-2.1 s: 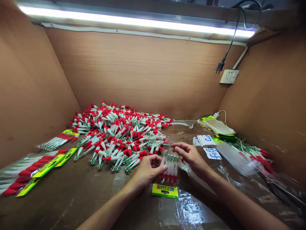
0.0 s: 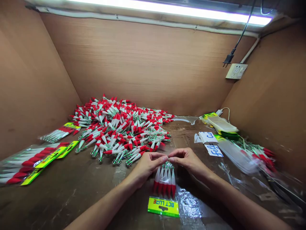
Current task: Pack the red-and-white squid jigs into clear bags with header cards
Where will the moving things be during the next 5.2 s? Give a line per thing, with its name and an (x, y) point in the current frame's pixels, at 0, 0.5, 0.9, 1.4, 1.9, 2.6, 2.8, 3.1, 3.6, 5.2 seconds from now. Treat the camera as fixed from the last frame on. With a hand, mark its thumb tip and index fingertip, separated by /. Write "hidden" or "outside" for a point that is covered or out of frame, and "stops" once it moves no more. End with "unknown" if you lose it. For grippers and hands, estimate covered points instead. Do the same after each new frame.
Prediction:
clear bag of squid jigs with yellow header: (164, 187) (165, 185) (169, 196) (165, 199) (164, 182) (166, 186) (166, 186) (171, 189) (171, 191) (62, 135)
left hand: (167, 157)/(168, 159) (165, 156)/(165, 161) (168, 163)/(170, 170) (171, 164)/(170, 174) (160, 149)/(162, 149) (165, 158)/(164, 161) (164, 159)/(163, 163) (168, 168)/(167, 162) (169, 177)/(170, 164) (59, 130)/(29, 125)
right hand: (170, 160)/(168, 159) (171, 157)/(169, 146) (167, 160)/(161, 157) (172, 152)/(170, 156) (222, 128)/(217, 123) (169, 159)/(170, 162) (169, 161)/(168, 161) (172, 162)/(170, 163) (174, 165)/(169, 166) (215, 139)/(208, 135)

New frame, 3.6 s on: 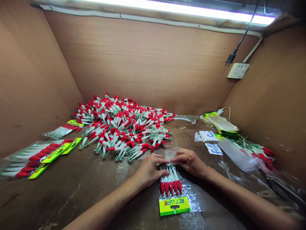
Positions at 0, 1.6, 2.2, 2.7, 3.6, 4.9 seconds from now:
clear bag of squid jigs with yellow header: (172, 187) (68, 131) (65, 133) stops
white card sleeve with blue lettering: (210, 141) (209, 140) (185, 172) (181, 172) (172, 166) (174, 170)
left hand: (170, 173)/(171, 161) (65, 127)/(36, 121) (180, 190)/(182, 159) (180, 188)/(183, 159) (173, 181)/(173, 152) (173, 183)/(173, 159)
right hand: (175, 162)/(170, 163) (215, 138)/(209, 133) (175, 146)/(165, 145) (156, 140)/(158, 141) (181, 169)/(179, 172) (151, 141)/(153, 142)

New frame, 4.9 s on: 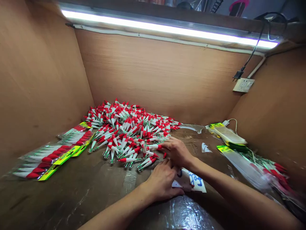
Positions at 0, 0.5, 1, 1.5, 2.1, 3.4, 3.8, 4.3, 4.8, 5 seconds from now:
white card sleeve with blue lettering: (186, 180) (189, 180) (187, 171) (182, 173) (185, 179) (186, 172) (185, 172) (185, 170) (180, 167) (181, 167)
red-and-white squid jig: (155, 147) (150, 147) (200, 172) hidden hidden (191, 176) stops
red-and-white squid jig: hidden hidden hidden hidden (146, 148) (194, 151) (194, 158) (198, 154) (188, 169) (189, 169)
red-and-white squid jig: hidden hidden hidden hidden hidden (224, 168) (224, 168) (224, 168) (220, 162) (218, 160)
left hand: (185, 195)/(183, 169) (185, 195)/(185, 168) (181, 184)/(182, 157) (181, 186)/(183, 158) (191, 190)/(182, 159) (183, 176)/(183, 154) (179, 184)/(182, 158) (179, 180)/(179, 155) stops
right hand: (161, 148)/(162, 150) (156, 147)/(155, 147) (209, 174)/(204, 172) (193, 178)/(192, 181) (144, 153)/(152, 149) (196, 150)/(193, 154) (200, 160)/(197, 160) (206, 156)/(201, 155) (190, 169)/(189, 171) (195, 169)/(192, 168)

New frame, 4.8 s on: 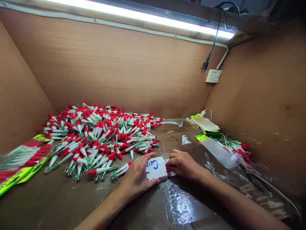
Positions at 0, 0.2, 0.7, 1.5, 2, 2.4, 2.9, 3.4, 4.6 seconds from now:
white card sleeve with blue lettering: (157, 169) (157, 169) (162, 169) (161, 171) (161, 171) (161, 171) (163, 171) (164, 173) (164, 174)
red-and-white squid jig: (167, 167) (168, 167) (172, 172) stops
red-and-white squid jig: (183, 160) (183, 158) (184, 153) (166, 160) (174, 149) (172, 150) (174, 161) (171, 165) (171, 162)
left hand: (156, 180)/(155, 155) (157, 180)/(156, 155) (158, 181)/(161, 161) (158, 168)/(158, 175) (144, 157)/(145, 159) (124, 144)/(126, 148) (159, 186)/(161, 160) (158, 190)/(164, 167) (156, 189)/(163, 165)
right hand: (168, 167)/(168, 169) (172, 167)/(170, 166) (184, 158)/(189, 161) (170, 158)/(166, 156) (176, 152)/(173, 149) (177, 153)/(172, 151) (180, 163)/(176, 161) (173, 163)/(171, 165) (174, 163)/(174, 163)

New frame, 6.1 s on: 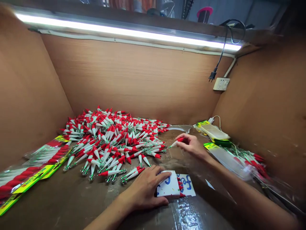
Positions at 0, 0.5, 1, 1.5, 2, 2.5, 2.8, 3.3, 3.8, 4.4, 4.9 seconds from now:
red-and-white squid jig: (176, 142) (185, 151) (181, 154) (169, 164) (168, 166) (168, 167) (168, 170) (171, 164) stops
left hand: (166, 207)/(173, 174) (166, 202)/(173, 173) (171, 206)/(174, 172) (167, 168)/(170, 165) (171, 173)/(173, 173) (170, 170)/(171, 175) (166, 165)/(172, 172) (173, 170)/(176, 167) (167, 166)/(172, 168) (168, 165)/(170, 167) (165, 163)/(166, 168)
right hand: (176, 144)/(176, 143) (188, 153)/(185, 149) (185, 157)/(181, 153) (174, 172)/(173, 168) (172, 173)/(173, 177) (171, 174)/(171, 178) (170, 179)/(170, 179) (173, 174)/(172, 169) (172, 175)/(170, 169) (173, 176)/(169, 165) (172, 176)/(168, 165)

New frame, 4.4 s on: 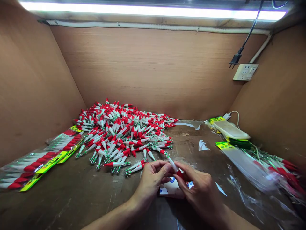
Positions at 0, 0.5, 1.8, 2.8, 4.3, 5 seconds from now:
white card sleeve with blue lettering: (173, 188) (173, 188) (180, 182) (181, 182) (180, 186) (175, 190)
red-and-white squid jig: (174, 166) (173, 166) (195, 161) (186, 170) (186, 175) (186, 175)
empty clear bag with yellow header: hidden hidden (247, 161) (247, 161) (236, 154) (165, 186)
left hand: (172, 164)/(175, 166) (168, 161)/(170, 166) (173, 195)/(177, 166) (175, 199)/(178, 171) (172, 182)/(176, 163) (161, 160)/(161, 162)
right hand: (178, 176)/(174, 164) (176, 176)/(172, 163) (197, 162)/(195, 161) (187, 170)/(184, 166) (224, 147)/(227, 150) (176, 179)/(170, 164)

